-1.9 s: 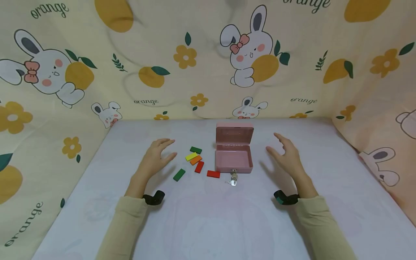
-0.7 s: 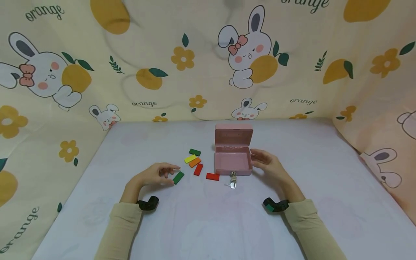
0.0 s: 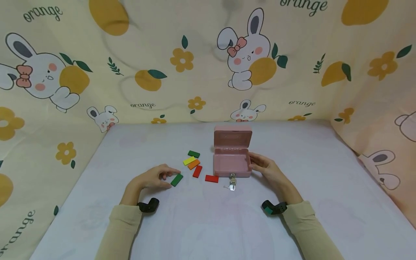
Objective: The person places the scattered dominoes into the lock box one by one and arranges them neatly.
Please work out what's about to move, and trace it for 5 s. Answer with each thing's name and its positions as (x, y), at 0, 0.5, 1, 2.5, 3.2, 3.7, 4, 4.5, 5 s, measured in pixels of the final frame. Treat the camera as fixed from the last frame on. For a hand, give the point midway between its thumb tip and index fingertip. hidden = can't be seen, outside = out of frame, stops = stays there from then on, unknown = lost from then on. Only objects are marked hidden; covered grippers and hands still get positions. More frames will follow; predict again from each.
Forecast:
green domino: (177, 180) (177, 180) (178, 177) (192, 164) (197, 160) (202, 160) (205, 160) (208, 160) (214, 159)
left hand: (179, 180) (179, 180) (180, 178) (193, 166) (199, 163) (204, 161) (207, 160) (210, 161) (216, 160)

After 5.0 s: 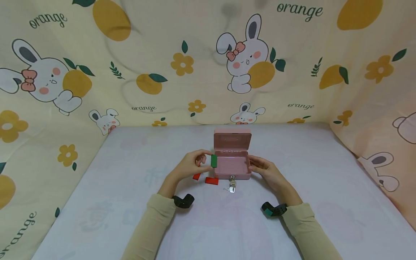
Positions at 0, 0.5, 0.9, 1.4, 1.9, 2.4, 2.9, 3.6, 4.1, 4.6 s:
green domino: (214, 161) (217, 161) (221, 161) (226, 161) (230, 161) (235, 161) (238, 161) (242, 163) stops
left hand: (216, 162) (220, 162) (224, 161) (228, 162) (233, 162) (237, 162) (242, 161) (245, 163) stops

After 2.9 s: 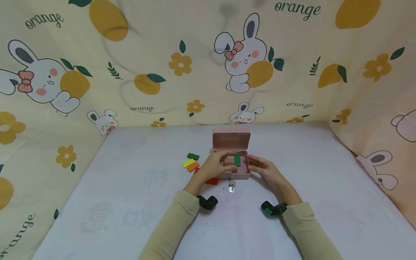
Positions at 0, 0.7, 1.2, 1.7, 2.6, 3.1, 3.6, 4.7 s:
left hand: (241, 161) (244, 163) (246, 164) (247, 164) (246, 164) (245, 162) (242, 160) (233, 167)

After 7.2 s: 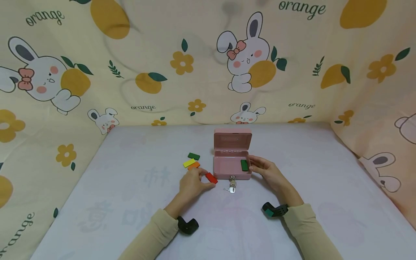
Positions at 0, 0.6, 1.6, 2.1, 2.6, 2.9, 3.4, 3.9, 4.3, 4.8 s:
red domino: (211, 178) (209, 178) (203, 174) (204, 171) (207, 168) (210, 166) (214, 164) (219, 163) (222, 163) (227, 163)
left hand: (215, 180) (211, 179) (205, 176) (206, 173) (209, 169) (212, 166) (217, 165) (221, 164) (225, 164) (230, 163)

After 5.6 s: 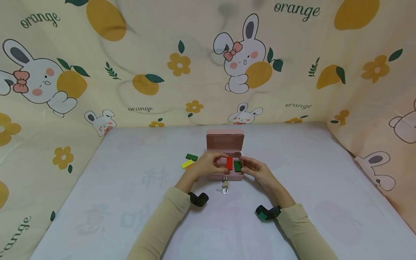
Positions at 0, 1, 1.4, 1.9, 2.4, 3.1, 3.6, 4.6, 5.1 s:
left hand: (233, 165) (235, 165) (236, 166) (235, 166) (235, 166) (236, 166) (235, 165) (227, 165) (222, 167)

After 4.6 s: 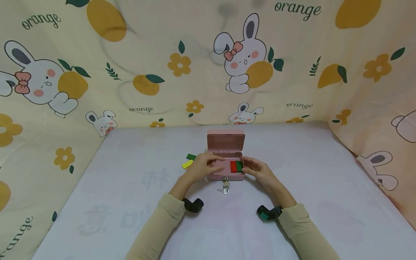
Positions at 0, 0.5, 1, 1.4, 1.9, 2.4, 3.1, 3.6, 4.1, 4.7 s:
left hand: (227, 165) (223, 167) (215, 170) (211, 172) (206, 174) (203, 175) (200, 176) stops

